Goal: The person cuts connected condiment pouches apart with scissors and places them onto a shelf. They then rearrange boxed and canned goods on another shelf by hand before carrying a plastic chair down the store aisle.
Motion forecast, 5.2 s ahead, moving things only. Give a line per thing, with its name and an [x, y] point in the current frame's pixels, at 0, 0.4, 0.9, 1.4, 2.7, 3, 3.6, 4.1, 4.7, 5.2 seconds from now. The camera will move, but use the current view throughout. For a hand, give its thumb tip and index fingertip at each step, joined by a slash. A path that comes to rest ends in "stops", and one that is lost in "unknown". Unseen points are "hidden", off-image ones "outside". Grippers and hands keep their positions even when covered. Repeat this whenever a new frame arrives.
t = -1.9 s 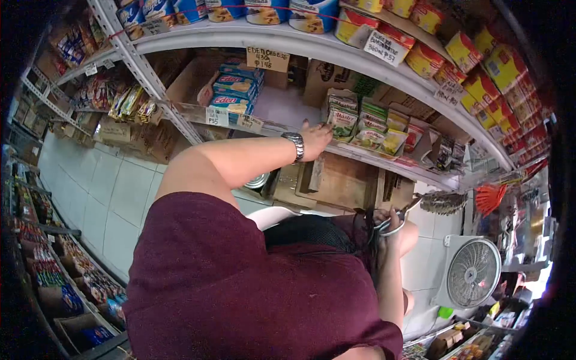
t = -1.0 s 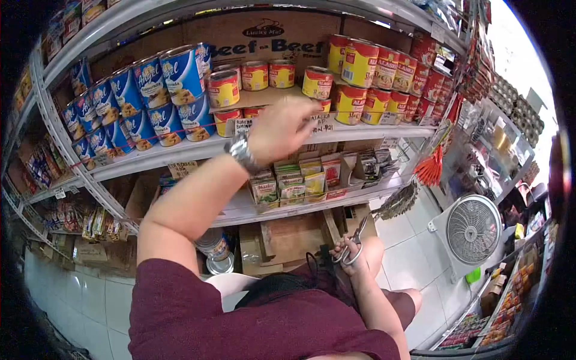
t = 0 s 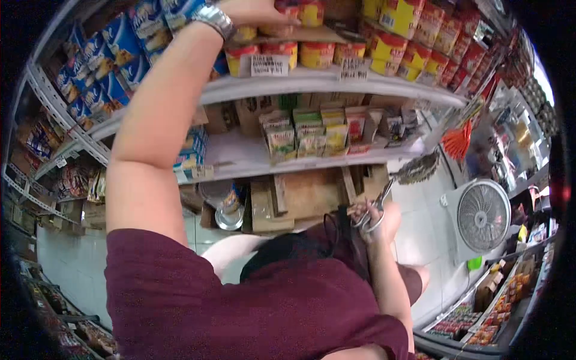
metal scissors: [376, 208] [377, 208] [377, 209] [377, 210] [385, 229] [401, 222] [427, 210] [475, 231] [483, 232] [464, 247]
white plastic chair: [229, 252] [229, 252] [229, 252] [229, 252] [229, 252] [229, 252] [229, 252] [229, 252] [313, 325] [277, 357]
small yellow and red milk can: [296, 18] [275, 20] [283, 19] [283, 19] [283, 19] [283, 19] hidden hidden hidden hidden

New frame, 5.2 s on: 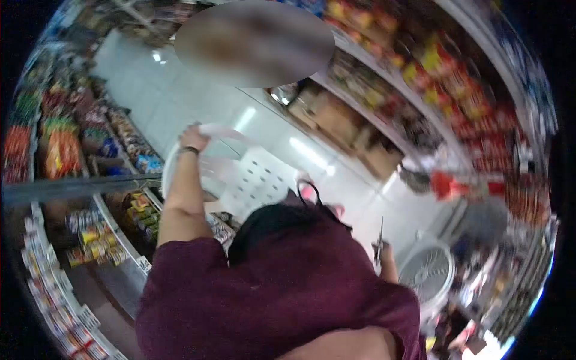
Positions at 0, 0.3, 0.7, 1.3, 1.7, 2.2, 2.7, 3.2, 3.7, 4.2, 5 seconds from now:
metal scissors: [380, 243] hidden hidden hidden hidden hidden hidden hidden [326, 118] [333, 114] [342, 155]
white plastic chair: [236, 171] [196, 174] [197, 175] [225, 177] [225, 177] [225, 177] [225, 177] [225, 177] [225, 177] [225, 177] [213, 165]
left hand: [207, 136]/[198, 123] [207, 134]/[196, 121] [214, 135]/[202, 119] [243, 201]/[237, 201] [277, 248]/[268, 248] [330, 268]/[334, 270] [315, 251]/[311, 252] [316, 247]/[312, 249] [307, 243]/[303, 245] [300, 241]/[297, 242] [161, 157]/[145, 154]
right hand: [374, 243]/[378, 241] [332, 178]/[336, 175] [294, 149]/[296, 144] [270, 175]/[267, 171] [293, 158]/[287, 155] [311, 138]/[309, 134] [309, 138]/[309, 135] [327, 129]/[321, 126] [325, 126]/[322, 122] [328, 123]/[325, 118] [335, 157]/[337, 149]

